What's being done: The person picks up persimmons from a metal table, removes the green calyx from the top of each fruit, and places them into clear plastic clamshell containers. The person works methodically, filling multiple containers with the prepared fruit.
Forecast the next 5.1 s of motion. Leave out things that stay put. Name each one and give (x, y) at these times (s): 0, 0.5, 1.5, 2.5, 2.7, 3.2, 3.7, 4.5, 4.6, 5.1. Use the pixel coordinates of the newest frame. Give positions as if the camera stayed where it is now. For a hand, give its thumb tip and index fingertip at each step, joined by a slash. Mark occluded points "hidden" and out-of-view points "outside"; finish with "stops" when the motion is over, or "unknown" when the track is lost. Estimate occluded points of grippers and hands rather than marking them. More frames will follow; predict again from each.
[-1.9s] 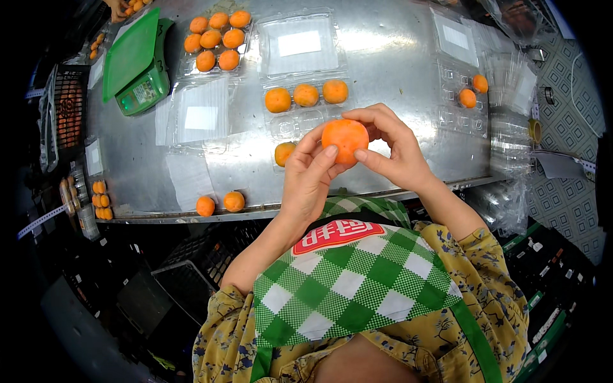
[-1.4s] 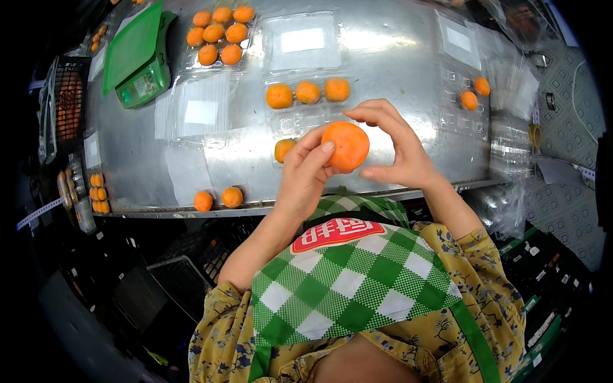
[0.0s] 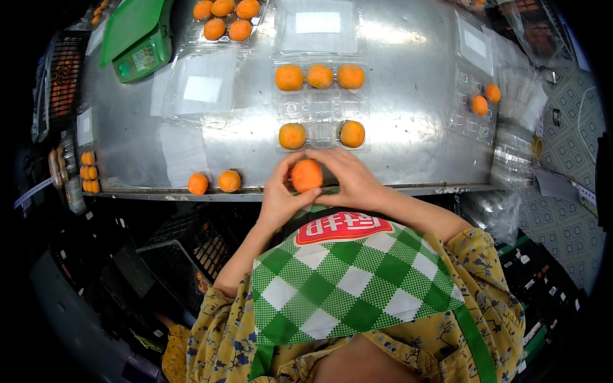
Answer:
reddish-orange persimmon: (306, 176) (274, 175) (270, 164) stops
yellow-orange persimmon: (351, 134) (352, 134) (383, 129) (448, 98) (462, 63) outside stops
yellow-orange persimmon: (292, 136) (292, 136) (291, 135) (406, 73) (399, 75) (391, 72) (407, 54) (450, 0) outside outside
left hand: (318, 191)/(301, 155) (282, 184)/(270, 161) (294, 148)/(288, 116) (393, 99)/(386, 45) (386, 101)/(383, 59) (386, 97)/(378, 61) (406, 76)/(392, 37) (435, 37)/outside (424, 43)/outside (340, 78)/(318, 39)
right hand: (320, 193)/(312, 154) (355, 148)/(357, 118) (401, 118)/(373, 120) (435, 113)/(450, 83) (450, 76)/(463, 55) (459, 4)/outside outside (449, 10)/outside outside outside

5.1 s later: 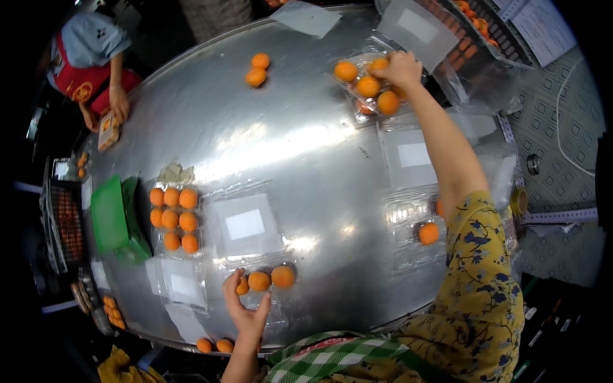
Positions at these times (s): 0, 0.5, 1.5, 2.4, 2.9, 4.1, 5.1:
yellow-orange persimmon: (241, 284) (241, 284) (236, 283) (256, 292) (273, 233) (282, 282) (293, 353)
yellow-orange persimmon: (259, 281) (259, 281) (263, 274) (426, 82) (421, 71) (410, 78) (410, 78)
left hand: (267, 294)/(238, 271) (238, 311)/(213, 298) (247, 286)/(235, 269) (244, 302)/(259, 273) (292, 253)/(261, 204) (267, 260)/(282, 238) (278, 302)/(310, 298)
right hand: (374, 72)/(392, 61) (338, 122)/(343, 93) (264, 286)/(260, 265) (419, 89)/(430, 77) (416, 76)/(424, 66) (302, 280)/(296, 248) (310, 327)/(303, 310)

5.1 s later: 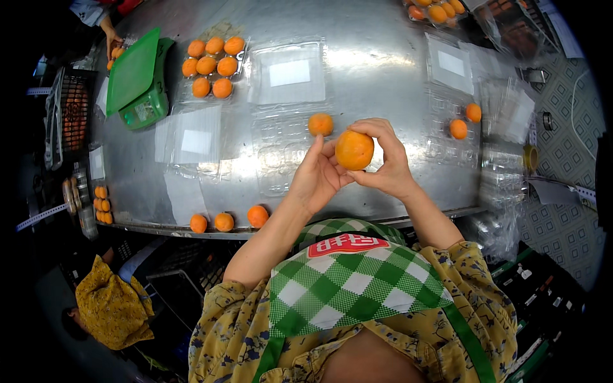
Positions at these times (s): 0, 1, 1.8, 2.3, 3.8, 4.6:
yellow-orange persimmon: (354, 150) outside outside outside stops
yellow-orange persimmon: (321, 124) (321, 124) (321, 124) (321, 124) (328, 107) (395, 28)
left hand: (319, 134)/(352, 139) (274, 132)/(295, 127) (260, 126)/(277, 121) (255, 133)/(271, 125) (329, 122)/(316, 93) (310, 106)/(331, 107)
right hand: (351, 168)/(355, 130) outside outside outside (342, 117)/(336, 105) (396, 43)/(399, 22)

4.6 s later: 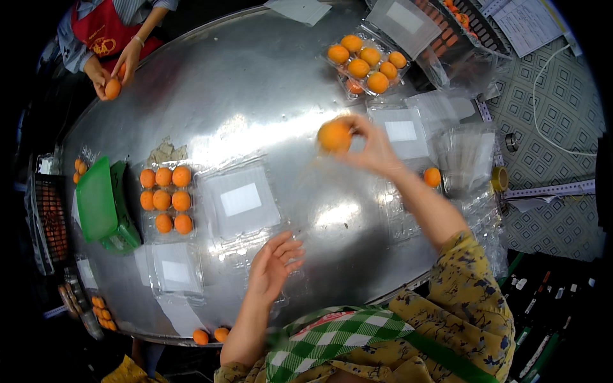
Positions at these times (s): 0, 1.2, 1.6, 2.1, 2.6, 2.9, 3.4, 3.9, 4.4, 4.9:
yellow-orange persimmon: (334, 137) (380, 47) stops
clear plastic clamshell container: (251, 239) (251, 239) (259, 243) (296, 255) (491, 224) (502, 199) (467, 187) (469, 201) stops
left hand: (267, 244)/(287, 234) (232, 289)/(223, 278) (258, 292)/(237, 277) (277, 312)/(255, 291) (283, 310)/(269, 286) (270, 308)/(258, 287) (225, 326)/(211, 316) (225, 342)/(211, 338) (235, 341)/(218, 338) (233, 335)/(216, 329)
right hand: (337, 153)/(338, 121) (346, 149)/(344, 138) (303, 242)/(304, 218) (340, 231)/(340, 208) (509, 205)/(511, 186) (523, 188)/(522, 175) (494, 168)/(500, 161) (509, 154)/(518, 149) (323, 280)/(314, 268) (265, 318)/(251, 301)

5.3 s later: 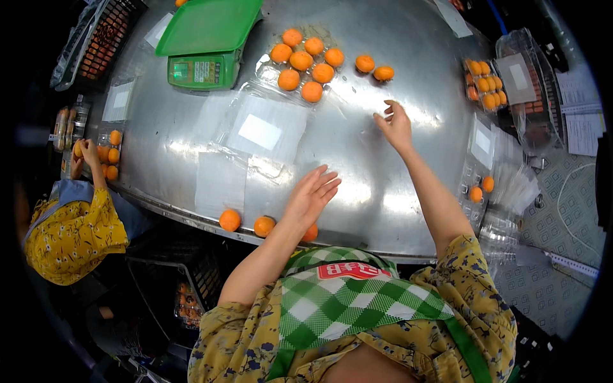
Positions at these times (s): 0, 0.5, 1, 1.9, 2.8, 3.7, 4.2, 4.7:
clear clamshell container with persimmons and paper liner: (284, 101) (281, 105) (279, 108) (377, 172) (398, 159) stops
orange persimmon: (281, 54) (281, 54) (285, 55) (439, 199) (421, 199) (434, 210) (441, 213) (458, 204)
orange persimmon: (301, 60) (301, 60) (304, 66) (415, 199) (403, 197) stops
orange persimmon: (323, 73) (323, 73) (325, 80) (401, 181) (386, 194) stops
left hand: (314, 172)/(324, 168) (277, 168)/(292, 169) (263, 175)/(263, 171) (327, 144)/(329, 144) (371, 119)/(351, 107) (427, 225)/(434, 190) (415, 191)/(426, 204) (417, 202)/(418, 205)
right hand: (375, 117)/(382, 105) (334, 41)/(331, 38) (333, 47)/(330, 48) (413, 223)/(411, 219) (416, 209)/(420, 190) (442, 197)/(419, 207) (427, 230)/(444, 198) (449, 215)/(460, 195)

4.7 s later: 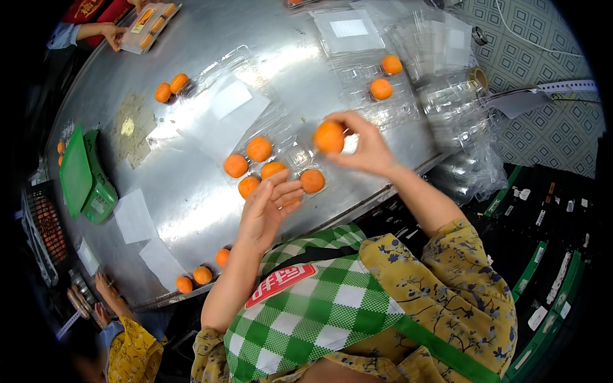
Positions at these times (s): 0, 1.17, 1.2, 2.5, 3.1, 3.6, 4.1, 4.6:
orange persimmon: (329, 137) (358, 94) stops
orange persimmon: (274, 171) (270, 175) (271, 175) (316, 158) (374, 145) (417, 96) (402, 85) (399, 87)
orange persimmon: (249, 187) (248, 189) (249, 189) (255, 184) (248, 196) (251, 212) (273, 207) (286, 178)
left hand: (268, 180)/(287, 173) (260, 198)/(242, 180) (260, 198)/(242, 180) (257, 196)/(249, 174) (254, 205)/(240, 184) (235, 219)/(252, 196) (256, 216)/(273, 187) (265, 187)/(287, 158)
right hand: (331, 155)/(330, 121) (287, 184)/(273, 163) (287, 184)/(273, 163) (336, 145)/(309, 138) (370, 159)/(378, 115) (420, 99)/(413, 87) (405, 95)/(401, 75) (404, 93)/(400, 72)

